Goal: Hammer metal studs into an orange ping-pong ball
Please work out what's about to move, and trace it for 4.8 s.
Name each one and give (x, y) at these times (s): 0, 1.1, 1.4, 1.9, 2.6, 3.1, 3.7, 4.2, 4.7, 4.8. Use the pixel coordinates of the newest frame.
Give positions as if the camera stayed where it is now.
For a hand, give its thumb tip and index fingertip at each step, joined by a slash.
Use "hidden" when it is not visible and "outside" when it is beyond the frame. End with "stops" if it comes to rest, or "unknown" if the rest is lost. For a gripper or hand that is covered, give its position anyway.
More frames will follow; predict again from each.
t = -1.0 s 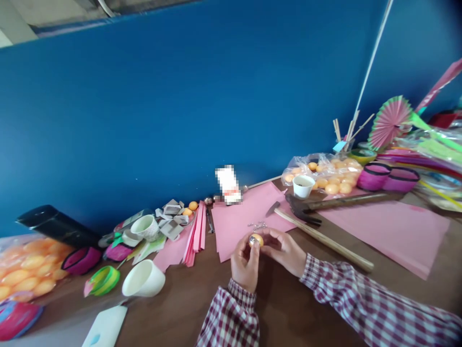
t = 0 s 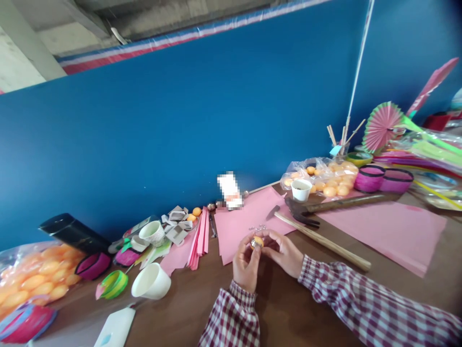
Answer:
orange ping-pong ball with metal studs: (257, 242) (246, 239) (246, 239) (248, 240) (251, 239) stops
left hand: (259, 248)/(255, 233) (247, 241)/(241, 233) (246, 241)/(242, 233) (249, 242)/(243, 231) (252, 244)/(246, 232) (257, 245)/(248, 231) stops
right hand: (261, 248)/(257, 236) (273, 227)/(268, 222) (270, 230)/(266, 230) (271, 227)/(269, 228) (265, 234)/(265, 238) (262, 240)/(260, 239) (261, 241)/(262, 245) stops

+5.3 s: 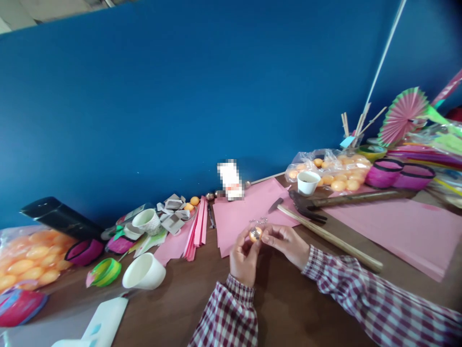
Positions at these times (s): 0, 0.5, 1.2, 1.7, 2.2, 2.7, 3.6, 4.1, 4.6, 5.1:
right hand: (265, 237)/(264, 243) (265, 236)/(263, 243) (265, 238)/(265, 244) (266, 238)/(264, 245) (265, 237)/(264, 245) (265, 237)/(266, 243) (264, 236)/(265, 233) (263, 236)/(265, 233) (264, 241)/(256, 227) (259, 244)/(255, 231)

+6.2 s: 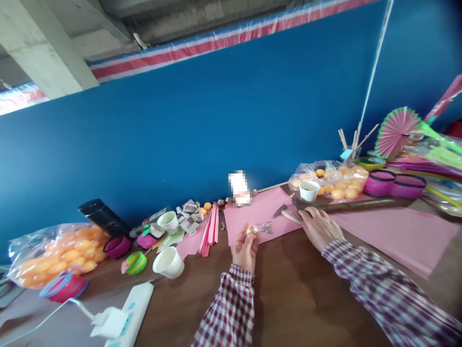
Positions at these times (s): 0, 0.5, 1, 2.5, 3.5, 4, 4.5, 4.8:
small hammer with light wooden handle: (320, 231) (319, 231) (311, 227) (294, 238) stops
right hand: (306, 222)/(301, 213) (307, 225)/(302, 223) (301, 225)/(291, 214) (286, 239)/(275, 224) stops

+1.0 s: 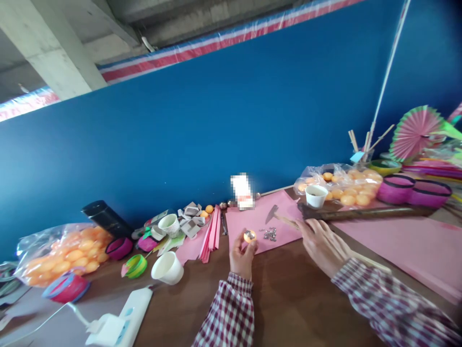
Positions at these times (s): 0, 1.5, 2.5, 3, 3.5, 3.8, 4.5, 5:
small hammer with light wooden handle: (318, 237) (300, 249) (301, 249) stops
left hand: (253, 239)/(245, 230) (255, 242)/(246, 232) (256, 243)/(247, 232) (257, 243)/(247, 232) (255, 241)/(245, 230) (257, 243)/(246, 230) (254, 240)/(248, 231) (253, 239)/(252, 235)
right hand: (307, 233)/(296, 221) (291, 248)/(278, 232) (290, 247)/(279, 231) stops

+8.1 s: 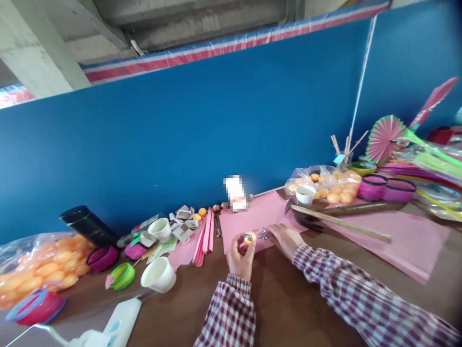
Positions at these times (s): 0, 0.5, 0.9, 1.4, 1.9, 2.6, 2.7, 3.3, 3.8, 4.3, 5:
left hand: (255, 241)/(247, 234) (256, 241)/(246, 233) (255, 242)/(245, 230) (258, 243)/(249, 232) (261, 246)/(252, 234) stops
right hand: (269, 235)/(268, 236) (272, 235)/(270, 237) (268, 235)/(267, 237) (265, 235)/(265, 242) (263, 239)/(262, 241) (262, 241)/(263, 244) stops

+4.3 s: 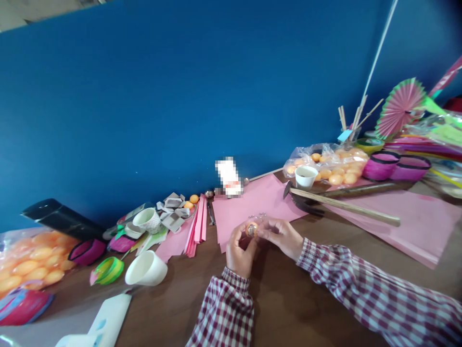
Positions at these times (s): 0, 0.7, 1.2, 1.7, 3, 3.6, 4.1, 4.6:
right hand: (259, 232)/(260, 235) (259, 232)/(260, 236) (258, 233)/(258, 236) (259, 234)/(261, 238) (260, 233)/(259, 232) (260, 234)/(254, 226) stops

